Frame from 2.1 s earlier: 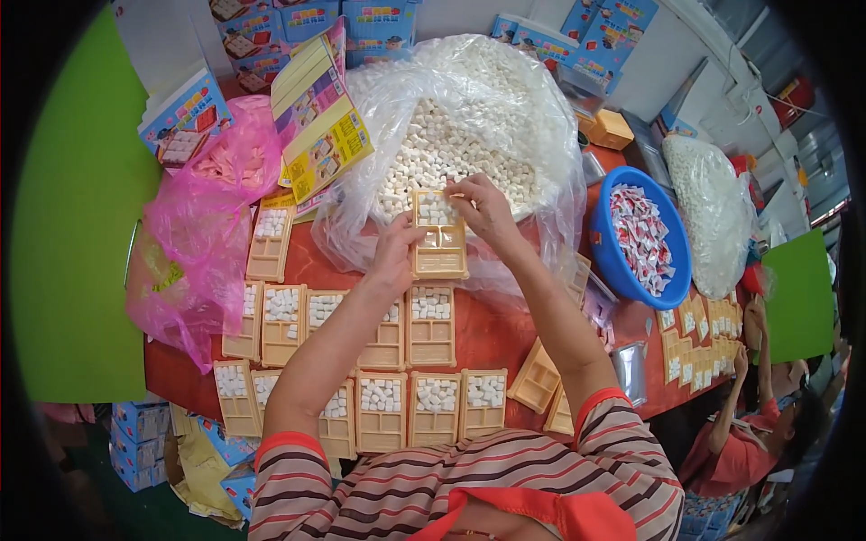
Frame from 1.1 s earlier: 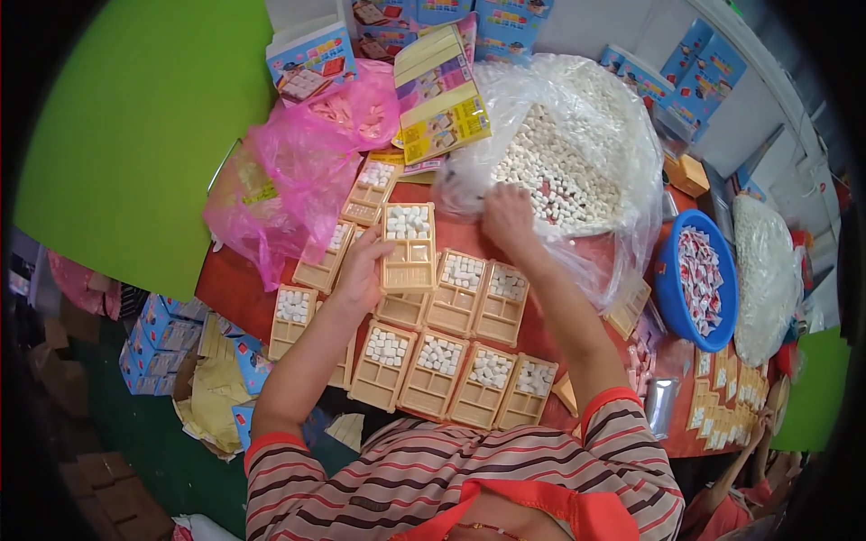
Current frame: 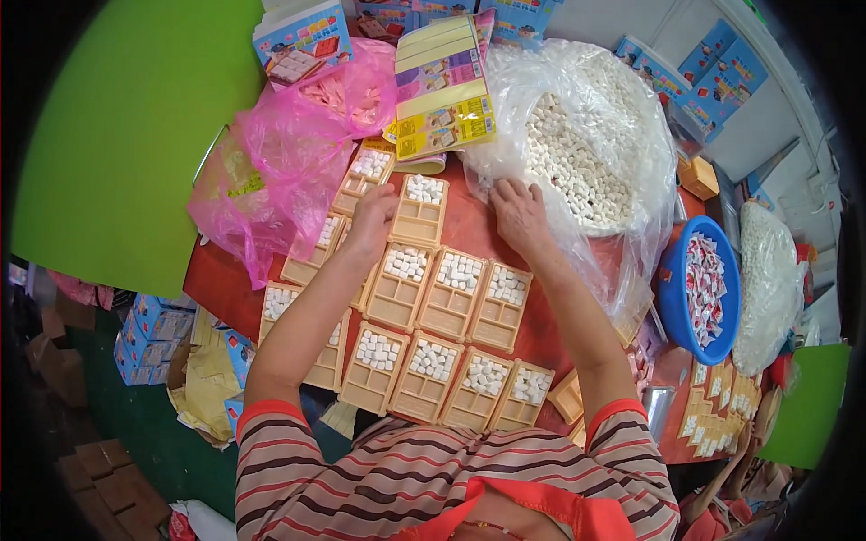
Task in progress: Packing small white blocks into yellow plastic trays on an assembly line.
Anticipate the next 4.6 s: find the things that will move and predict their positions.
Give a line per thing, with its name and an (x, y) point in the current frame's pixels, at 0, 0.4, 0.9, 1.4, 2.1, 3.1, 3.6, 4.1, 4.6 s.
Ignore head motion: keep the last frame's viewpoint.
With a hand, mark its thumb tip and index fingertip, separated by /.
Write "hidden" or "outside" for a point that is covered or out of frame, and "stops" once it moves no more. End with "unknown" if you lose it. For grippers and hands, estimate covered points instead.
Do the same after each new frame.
yellow plastic tray: (578, 434) (578, 434) (578, 434) (578, 434) (578, 434) (578, 434) (584, 416) (585, 402) (592, 368)
yellow plastic tray: hidden hidden hidden hidden hidden (589, 427) (592, 419) (591, 404) (601, 370)
left hand: (397, 198)/(396, 187) (381, 228)/(382, 205) (414, 348)/(408, 309) (407, 357)/(402, 320) (396, 356)/(394, 322) (576, 371)/(573, 357) (580, 347)/(579, 337) (590, 387)/(604, 366) (606, 370)/(618, 330)
right hand: (503, 207)/(497, 195) (506, 222)/(492, 201) (451, 271)/(437, 254) (436, 267)/(427, 255) (495, 229)/(491, 207) (605, 366)/(610, 363) (612, 387)/(621, 387) (611, 399)/(605, 401) (622, 362)/(626, 356)

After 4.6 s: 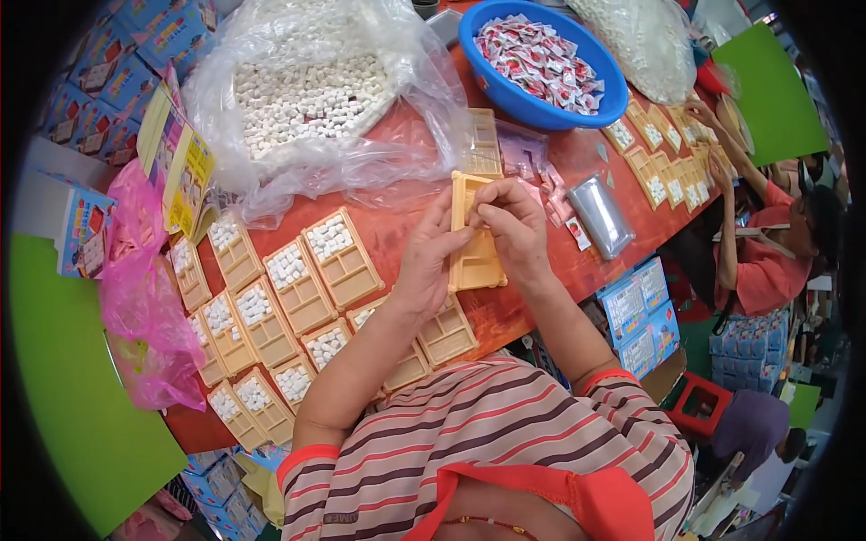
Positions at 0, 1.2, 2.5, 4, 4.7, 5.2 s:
yellow plastic tray: (476, 233) (451, 242) (447, 230) (442, 225) (446, 235) (480, 225)
yellow plastic tray: (472, 233) (445, 243) (444, 230) (438, 226) (442, 236) (432, 232)
left hand: (470, 231)/(458, 181) (457, 252)/(447, 197) (439, 246)/(439, 247) (442, 245)/(448, 249) (439, 253)/(434, 259) (414, 248)/(422, 260)
right hand: (482, 209)/(482, 200) (471, 231)/(465, 237) (454, 241)/(452, 239) (457, 238)/(450, 235) (454, 244)/(452, 241) (500, 218)/(496, 217)

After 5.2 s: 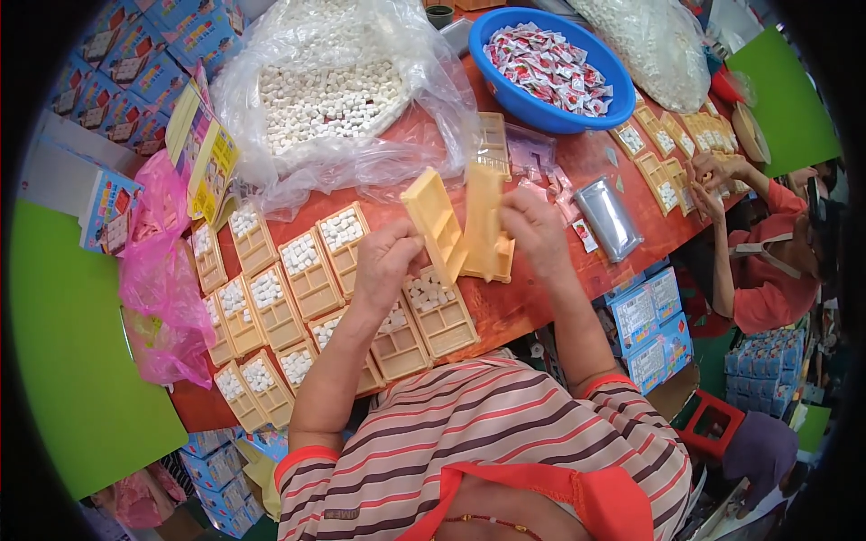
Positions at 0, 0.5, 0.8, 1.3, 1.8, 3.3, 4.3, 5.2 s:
yellow plastic tray: (483, 220) (576, 178) (505, 189) (339, 203) (306, 163) (343, 196) (372, 271) (323, 231)
yellow plastic tray: (436, 225) (468, 191) (465, 187) (443, 205) stops
left hand: (418, 239)/(425, 251) (448, 195)/(462, 201) (450, 209)/(428, 163) (333, 205)/(343, 176) (299, 159)/(301, 137) (332, 183)/(336, 158) (347, 270)/(352, 240) (286, 258)/(286, 238)
right hand: (502, 214)/(499, 213) (594, 183)/(586, 186) (519, 196)/(518, 194) (348, 144)/(347, 141) (321, 125)/(316, 113) (330, 163)/(321, 157) (385, 235)/(373, 202) (335, 204)/(324, 182)

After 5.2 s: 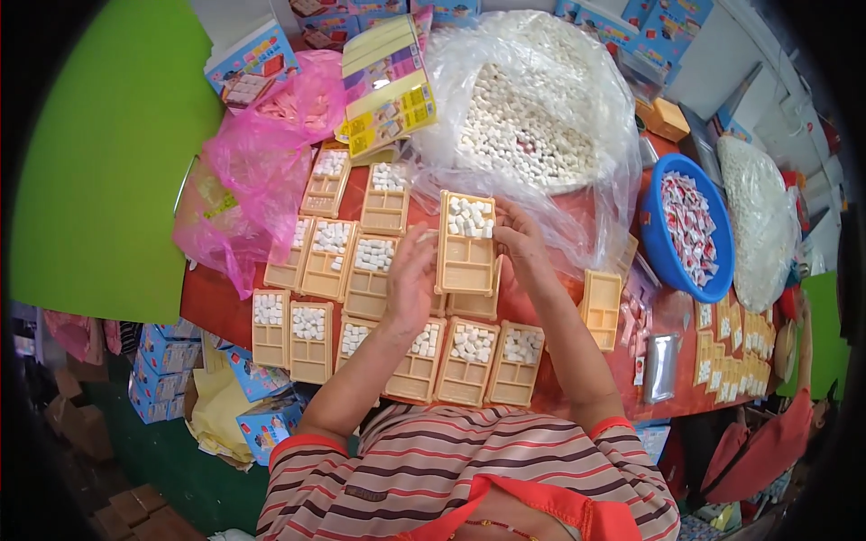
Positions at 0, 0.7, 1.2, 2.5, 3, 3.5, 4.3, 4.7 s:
yellow plastic tray: (467, 243) (471, 194) (482, 192) (465, 245) (432, 203) (433, 195) stops
left hand: (427, 246)/(430, 225) (405, 213)/(402, 176) (397, 195)/(394, 165) (457, 166)/(454, 169) (502, 146)/(506, 133) (432, 141)/(441, 129) (415, 219)/(420, 193) (419, 216)/(423, 189)
right hand: (492, 229)/(487, 201) (493, 184)/(491, 164) (505, 184)/(503, 161) (486, 229)/(472, 198) (455, 188)/(448, 163) (451, 176)/(450, 155) (448, 189)/(454, 169) (447, 182)/(452, 169)

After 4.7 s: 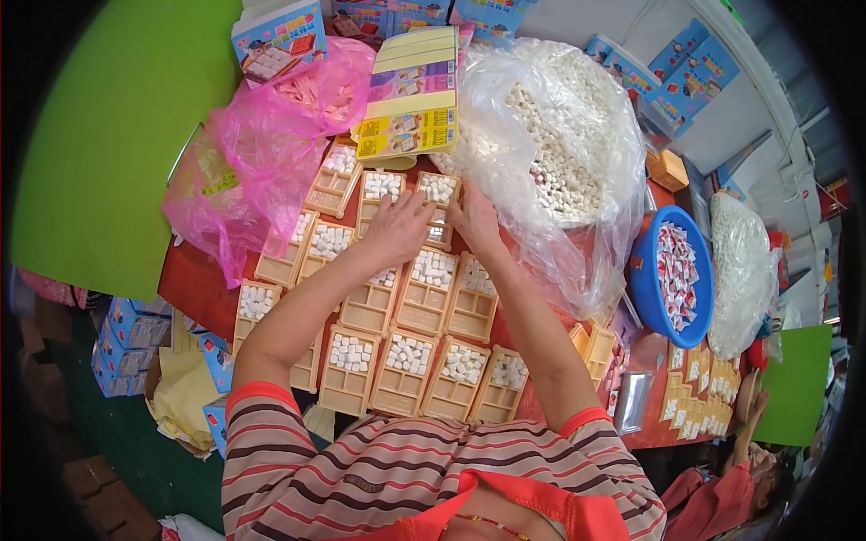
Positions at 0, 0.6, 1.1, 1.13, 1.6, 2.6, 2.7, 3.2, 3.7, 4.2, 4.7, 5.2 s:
yellow plastic tray: (598, 352) (598, 352) (612, 367) (609, 365) (606, 354) (539, 208) (547, 190) (531, 195) (532, 202) (509, 212) (509, 222) (530, 249)
left hand: (423, 232)/(430, 204) (428, 219)/(433, 183) unknown
right hand: (455, 202)/(461, 189) (481, 269)/(489, 244) (561, 367)/(585, 351) (564, 368)/(588, 353) (581, 358)/(586, 357) (515, 189)/(521, 177) (510, 189)/(514, 177) (539, 167)/(534, 162) (552, 182)/(544, 168) (532, 202)/(531, 201) (536, 204)/(535, 201) (533, 209)/(532, 205)

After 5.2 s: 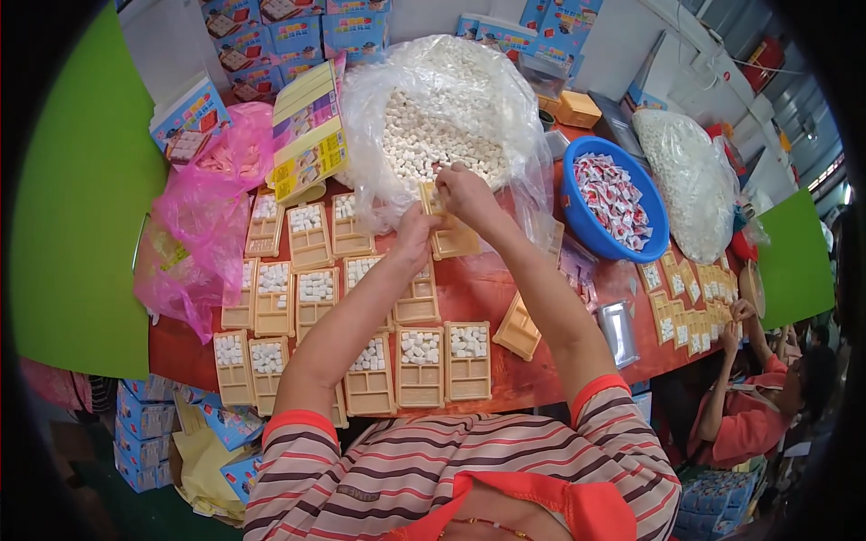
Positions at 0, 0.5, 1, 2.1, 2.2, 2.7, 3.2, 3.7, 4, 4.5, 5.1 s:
yellow plastic tray: (449, 222) (443, 245) (464, 315) (478, 377) (489, 382) (560, 371) stops
left hand: (442, 219)/(444, 198) (434, 249)/(438, 222) (452, 319)/(458, 291) (461, 350)/(473, 337) (472, 353)/(486, 342) (485, 369)/(489, 352) (506, 382)/(514, 373) (546, 377)/(545, 374) (556, 355)/(553, 353) (545, 324)/(552, 318) (516, 298)/(511, 288)
right hand: (442, 187)/(441, 183) (453, 158)/(451, 151) (472, 278)/(468, 254) (493, 358)/(495, 326) (505, 364)/(510, 331) (575, 356)/(584, 336) (570, 376)/(572, 373) (574, 366)/(578, 364) (572, 361)/(575, 358) (573, 365)/(577, 363) (547, 322)/(556, 321)

